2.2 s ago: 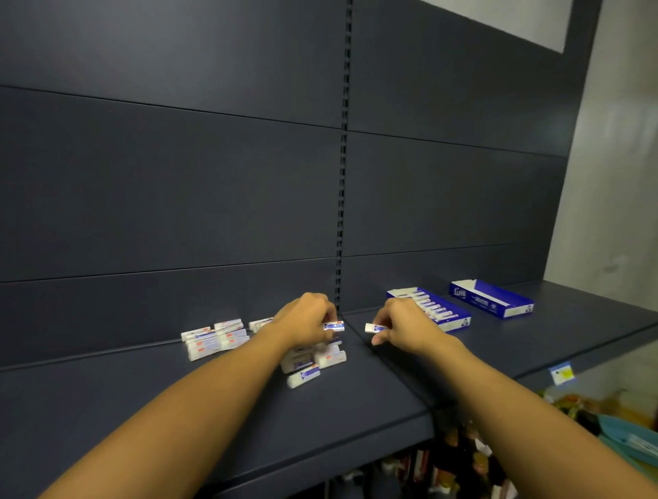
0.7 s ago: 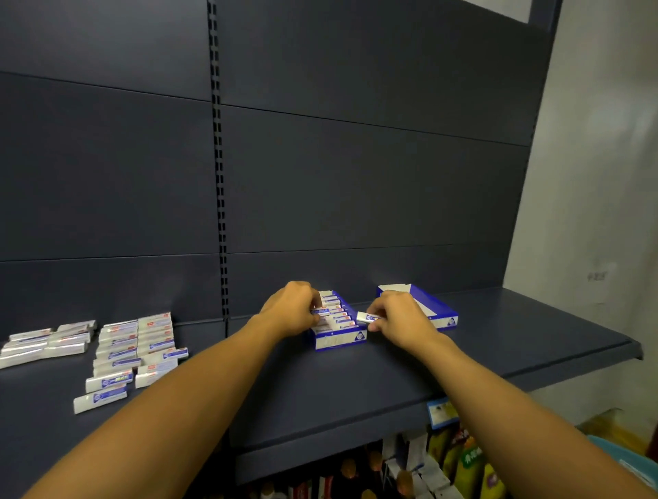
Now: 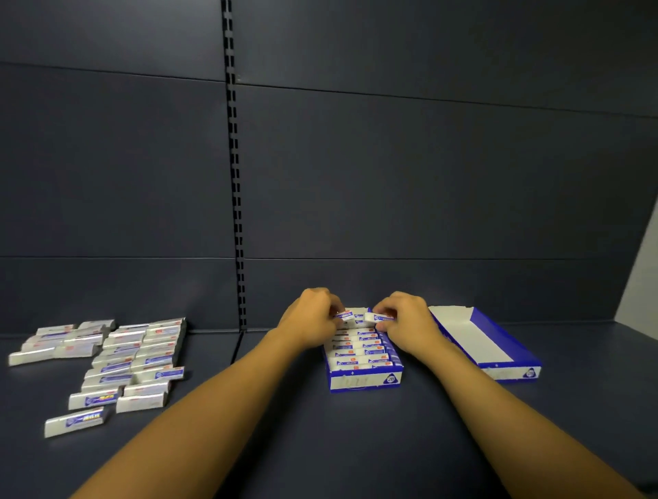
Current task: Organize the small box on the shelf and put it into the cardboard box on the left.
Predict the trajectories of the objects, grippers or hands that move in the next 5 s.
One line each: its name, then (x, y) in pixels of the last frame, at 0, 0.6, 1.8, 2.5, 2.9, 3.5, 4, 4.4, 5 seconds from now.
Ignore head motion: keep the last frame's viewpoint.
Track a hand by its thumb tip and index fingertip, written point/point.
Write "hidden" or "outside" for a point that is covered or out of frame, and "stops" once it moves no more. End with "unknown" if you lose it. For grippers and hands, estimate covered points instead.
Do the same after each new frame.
small white eraser box with blue label: (344, 315) (338, 321) (342, 325) (336, 328) (336, 328) hidden hidden hidden hidden
small white eraser box with blue label: (378, 317) (368, 316) (364, 322) (358, 328) (358, 328) hidden hidden hidden hidden
left hand: (340, 318)/(343, 308) (334, 325)/(338, 314) (339, 324)/(339, 321) (291, 325)/(291, 323) (290, 328)/(292, 323) (249, 338)/(249, 327) (102, 382)/(115, 365) outside outside
right hand: (375, 325)/(373, 311) (365, 322)/(364, 311) (360, 329)/(360, 311) (360, 331)/(363, 325) (362, 332)/(361, 321) (329, 328)/(318, 315) (266, 355)/(256, 348) (144, 387)/(143, 383) (58, 387)/(56, 376)

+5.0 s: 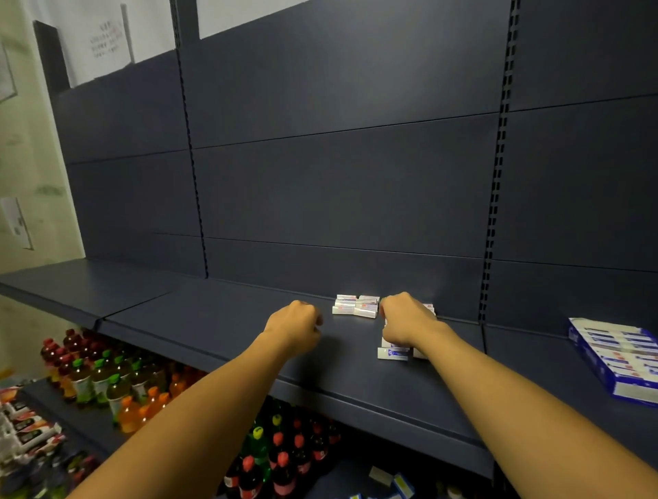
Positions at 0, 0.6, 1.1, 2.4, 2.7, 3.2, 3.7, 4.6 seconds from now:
small white eraser box with blue label: (343, 310) (343, 310) (348, 309) (324, 284) (351, 287) (410, 311) (505, 354) outside
small white eraser box with blue label: (365, 313) (365, 313) (366, 313) (367, 281) (388, 289) (442, 316) (576, 391) outside
left hand: (313, 326)/(318, 317) (334, 305)/(338, 298) (347, 309)/(341, 307) (324, 286)/(324, 283) (351, 293)/(348, 285) (411, 322)/(415, 310) (500, 363)/(507, 355) outside
right hand: (394, 327)/(387, 321) (382, 301)/(377, 297) (385, 302)/(382, 301) (371, 287)/(374, 279) (392, 296)/(392, 289) (440, 328)/(444, 315) (584, 405)/(581, 391) outside

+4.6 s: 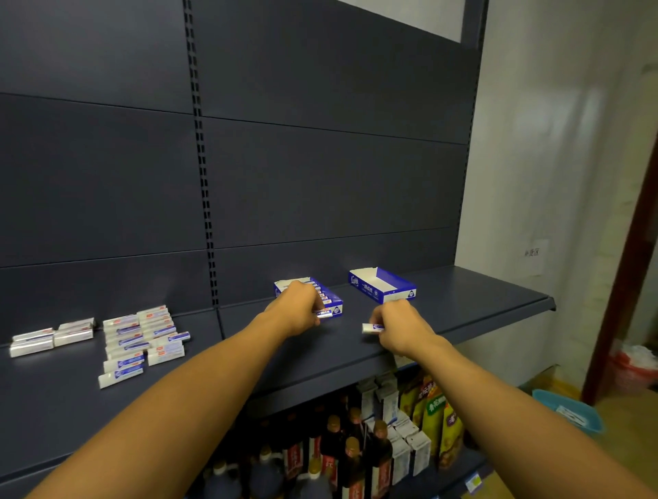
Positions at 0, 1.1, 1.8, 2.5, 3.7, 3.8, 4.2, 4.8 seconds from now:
small white eraser box with blue label: (323, 313) (323, 275) (300, 274) (303, 286) (300, 291) stops
small white eraser box with blue label: (372, 328) (350, 274) (312, 278) (314, 283) (315, 285) (314, 287) stops
left hand: (318, 319)/(317, 312) (318, 278)/(319, 274) (295, 277)/(297, 271) (295, 289)/(298, 282) (291, 278)/(290, 279) (278, 277)/(280, 275) (271, 285)/(274, 280) (267, 298)/(270, 295)
right hand: (379, 335)/(372, 326) (357, 277)/(349, 274) (314, 280)/(309, 273) (314, 286)/(309, 275) (314, 291)/(313, 280) (314, 291)/(313, 282) (313, 294)/(315, 289) (315, 288)/(313, 287)

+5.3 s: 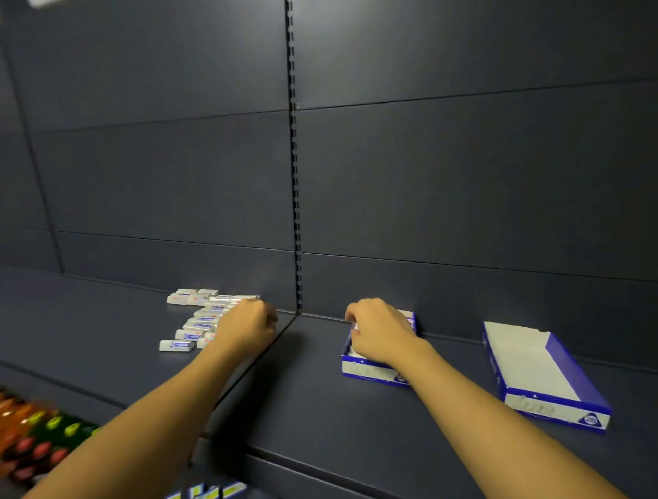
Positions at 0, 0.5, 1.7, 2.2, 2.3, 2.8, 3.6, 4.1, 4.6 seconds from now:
left hand: (265, 321)/(275, 319) (159, 327)/(169, 328) (94, 312)/(96, 315) (132, 300)/(141, 300) (138, 296)/(145, 297) (168, 292)/(176, 291) (158, 289)/(174, 282) (159, 288)/(171, 285) (164, 295)/(174, 284)
right hand: (358, 329)/(350, 320) (298, 331)/(294, 323) (180, 307)/(180, 302) (190, 297)/(189, 291) (189, 298)/(189, 293) (194, 296)/(195, 290) (193, 295)/(194, 291) (190, 301)/(192, 298) (188, 304)/(184, 294)

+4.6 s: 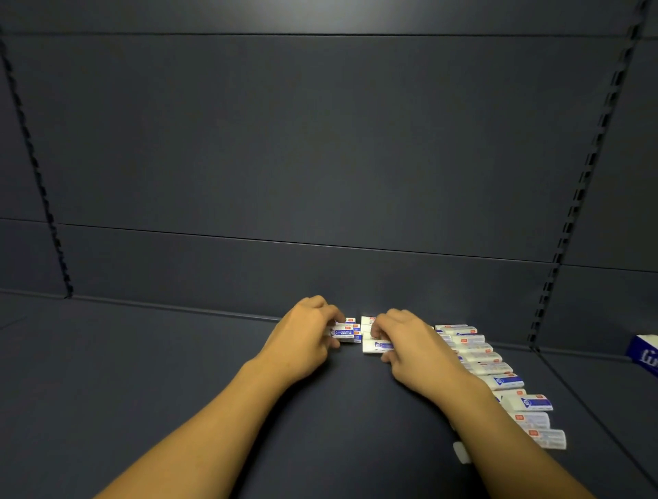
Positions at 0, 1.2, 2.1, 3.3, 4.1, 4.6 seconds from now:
small white eraser box with blue label: (343, 332) (474, 375) outside outside outside outside
small white eraser box with blue label: (378, 346) (596, 422) outside outside outside outside
left hand: (334, 335)/(344, 315) (475, 380)/(474, 359) outside outside outside outside
right hand: (385, 349)/(373, 332) (633, 444)/(607, 420) outside outside outside outside

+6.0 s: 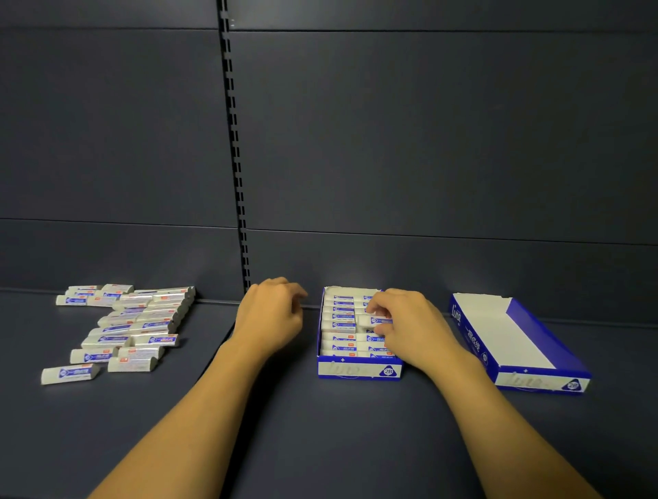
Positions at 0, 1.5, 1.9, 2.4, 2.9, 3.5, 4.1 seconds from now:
small white eraser box with blue label: (373, 321) (353, 312) hidden hidden hidden hidden hidden
left hand: (294, 301)/(306, 291) (251, 310)/(264, 298) (87, 328)/(108, 318) outside outside (25, 303)/(40, 295) (68, 307)/(78, 296)
right hand: (371, 326)/(368, 306) (348, 312)/(344, 303) (261, 332)/(256, 321) (132, 334)/(129, 329) (68, 330)/(68, 323) (101, 279)/(97, 275) (115, 277)/(109, 274)

